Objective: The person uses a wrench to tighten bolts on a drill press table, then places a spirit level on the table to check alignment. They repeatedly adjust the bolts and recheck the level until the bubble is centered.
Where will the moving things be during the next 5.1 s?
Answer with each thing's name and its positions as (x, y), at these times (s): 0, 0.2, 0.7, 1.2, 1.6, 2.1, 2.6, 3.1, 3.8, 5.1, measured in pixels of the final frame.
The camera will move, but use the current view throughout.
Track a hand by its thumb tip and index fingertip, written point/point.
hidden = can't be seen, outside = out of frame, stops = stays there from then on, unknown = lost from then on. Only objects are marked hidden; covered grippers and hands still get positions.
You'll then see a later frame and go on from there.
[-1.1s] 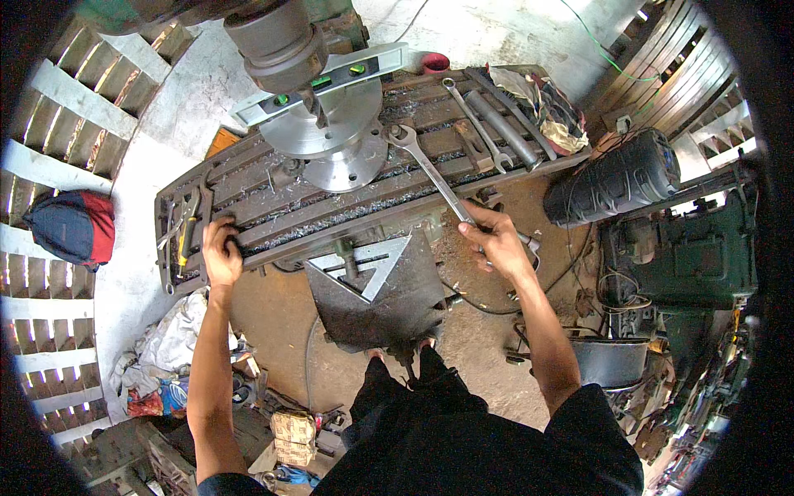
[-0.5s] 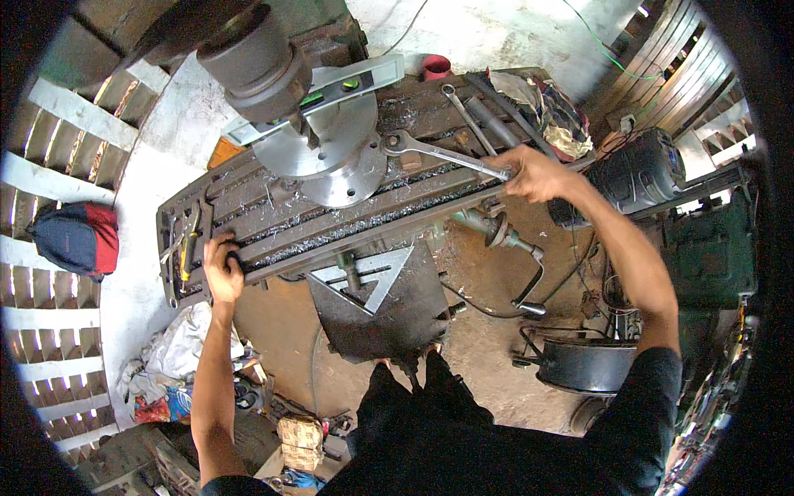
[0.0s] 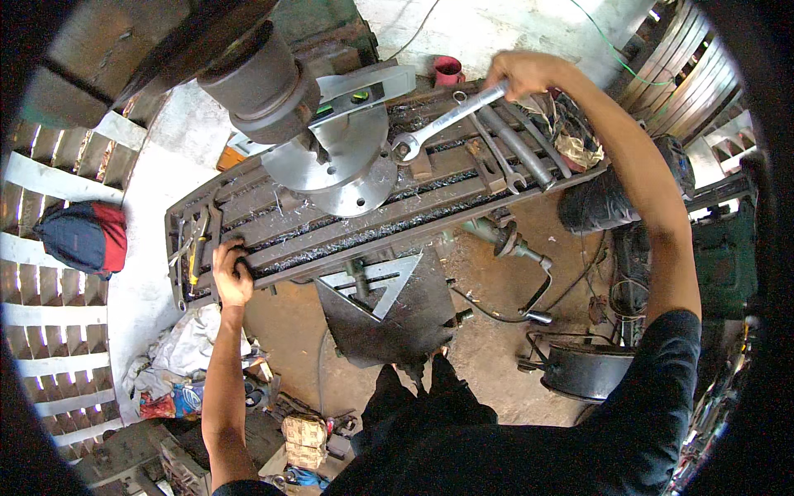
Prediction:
large silver open-end wrench: (457, 114) (438, 63) (471, 183) (439, 205) (463, 177) (458, 119) (448, 201) (457, 187) (454, 116) (425, 90)
right hand: (514, 99)/(487, 90) (495, 61)/(475, 51) (489, 241)/(492, 209) (455, 254)/(457, 226) (498, 210)/(492, 186) (511, 117)/(496, 101) (466, 246)/(468, 224) (482, 228)/(485, 212) (509, 107)/(505, 102) (453, 54)/(437, 49)

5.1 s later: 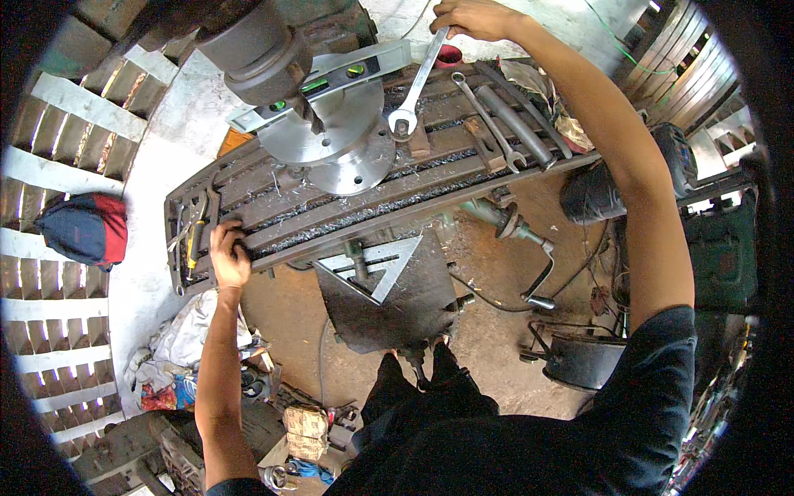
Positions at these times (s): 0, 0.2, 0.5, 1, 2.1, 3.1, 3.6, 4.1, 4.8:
large silver open-end wrench: (423, 72) (446, 80) (435, 77) (455, 84) (475, 187) (481, 176) (479, 178) (427, 194) (462, 103)
right hand: (451, 36)/(435, 32) (486, 55)/(476, 44) (477, 47)/(463, 37) (496, 67)/(488, 58) (481, 224)/(478, 220) (460, 217)/(458, 223) (481, 219)/(476, 224) (440, 236)/(431, 237) (512, 93)/(523, 101)

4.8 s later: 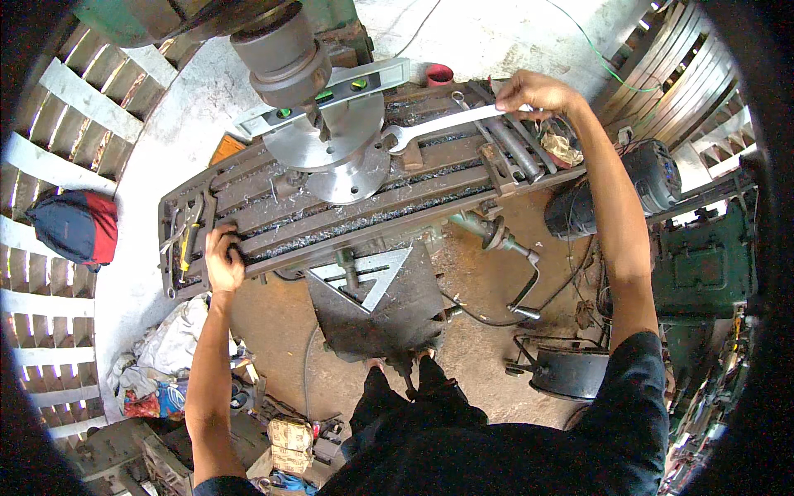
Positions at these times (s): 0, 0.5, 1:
large silver open-end wrench: (454, 120) (446, 103) (437, 111)
right hand: (502, 112)/(511, 119) (472, 125)/(473, 115) (459, 156)/(464, 131)

